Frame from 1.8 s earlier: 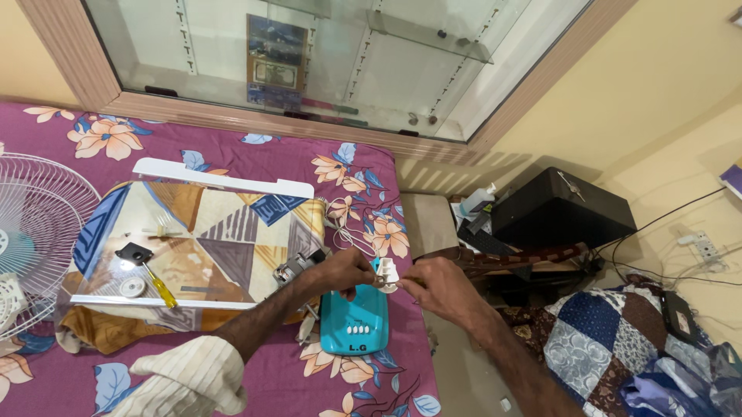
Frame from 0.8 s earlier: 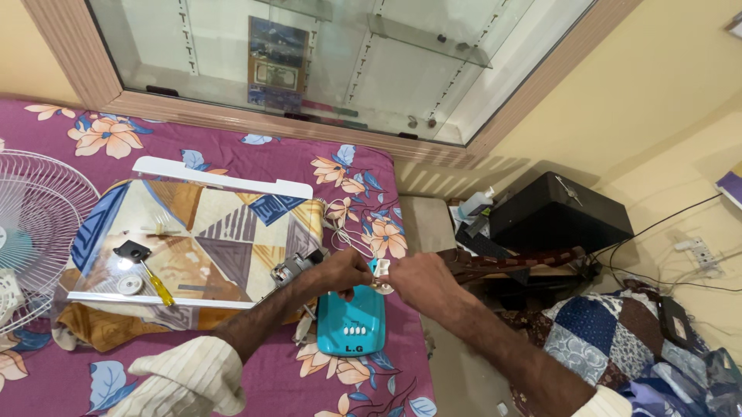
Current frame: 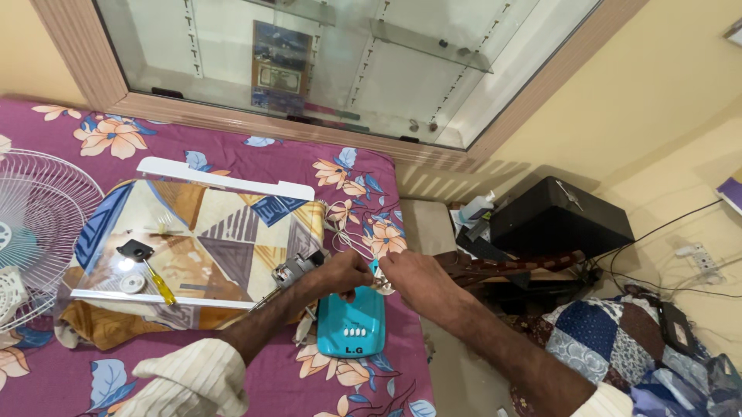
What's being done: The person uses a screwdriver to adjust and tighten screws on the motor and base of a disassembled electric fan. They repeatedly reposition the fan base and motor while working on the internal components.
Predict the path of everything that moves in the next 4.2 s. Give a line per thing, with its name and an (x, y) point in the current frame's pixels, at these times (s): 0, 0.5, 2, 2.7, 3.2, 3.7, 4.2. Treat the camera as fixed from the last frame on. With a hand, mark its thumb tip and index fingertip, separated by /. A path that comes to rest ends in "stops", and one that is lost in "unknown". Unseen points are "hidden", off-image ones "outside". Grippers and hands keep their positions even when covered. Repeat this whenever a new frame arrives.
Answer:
right hand: (398, 285)/(392, 269) (396, 291)/(408, 288) (401, 288)/(402, 276) (408, 288)/(405, 281) (402, 282)/(399, 275) (404, 287)/(404, 272) (398, 287)/(402, 283)

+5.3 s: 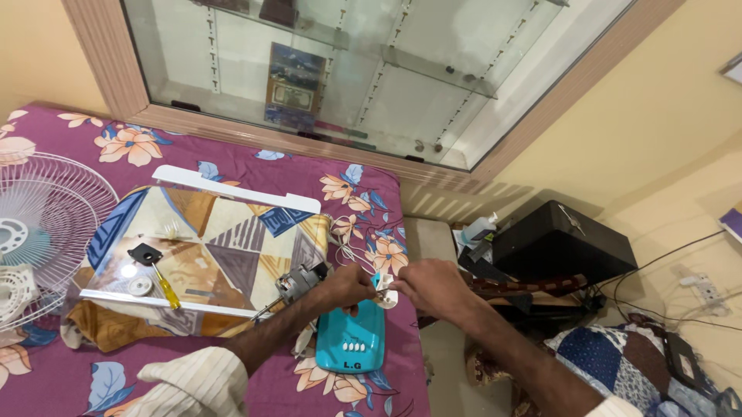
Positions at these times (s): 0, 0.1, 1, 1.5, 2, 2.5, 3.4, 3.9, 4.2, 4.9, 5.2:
left hand: (374, 292)/(371, 298) (372, 293)/(369, 298) (371, 296)/(369, 299) (370, 295)/(369, 298) (374, 294)/(368, 299) (370, 295)/(368, 299) (372, 295)/(369, 299) (368, 293)/(363, 297) (355, 283)/(348, 289) (329, 275)/(323, 286) (301, 291)/(283, 256)
right hand: (393, 289)/(406, 286) (395, 290)/(405, 283) (397, 297)/(404, 291) (394, 299)/(406, 296) (402, 300)/(403, 296) (402, 303)/(394, 294) (400, 302)/(398, 295) (387, 290)/(403, 294) (410, 276)/(413, 285) (378, 317)/(396, 285) (373, 312)/(396, 286)

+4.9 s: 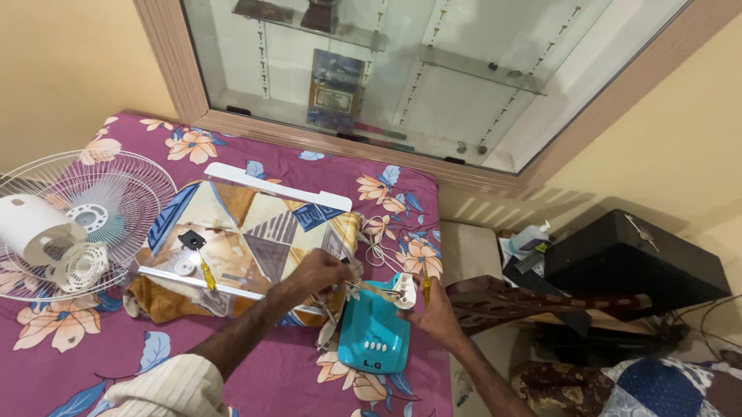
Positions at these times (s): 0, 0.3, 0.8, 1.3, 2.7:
teal fan base: (376, 331) (378, 328) (371, 325) (403, 311) (367, 293)
grey metal fan motor: (328, 278) (324, 274) (324, 273) (273, 268) (262, 271)
yellow-handled screwdriver: (425, 281) (423, 278) (403, 268) (364, 243) (338, 234)
left hand: (349, 269)/(345, 280) (325, 284)/(310, 249) (327, 298)/(312, 259) (279, 276)/(255, 266) (267, 270)/(247, 278)
right hand: (398, 314)/(418, 283) (393, 309)/(419, 284) (394, 279)/(385, 277) (360, 285)/(376, 243) (325, 269)/(341, 239)

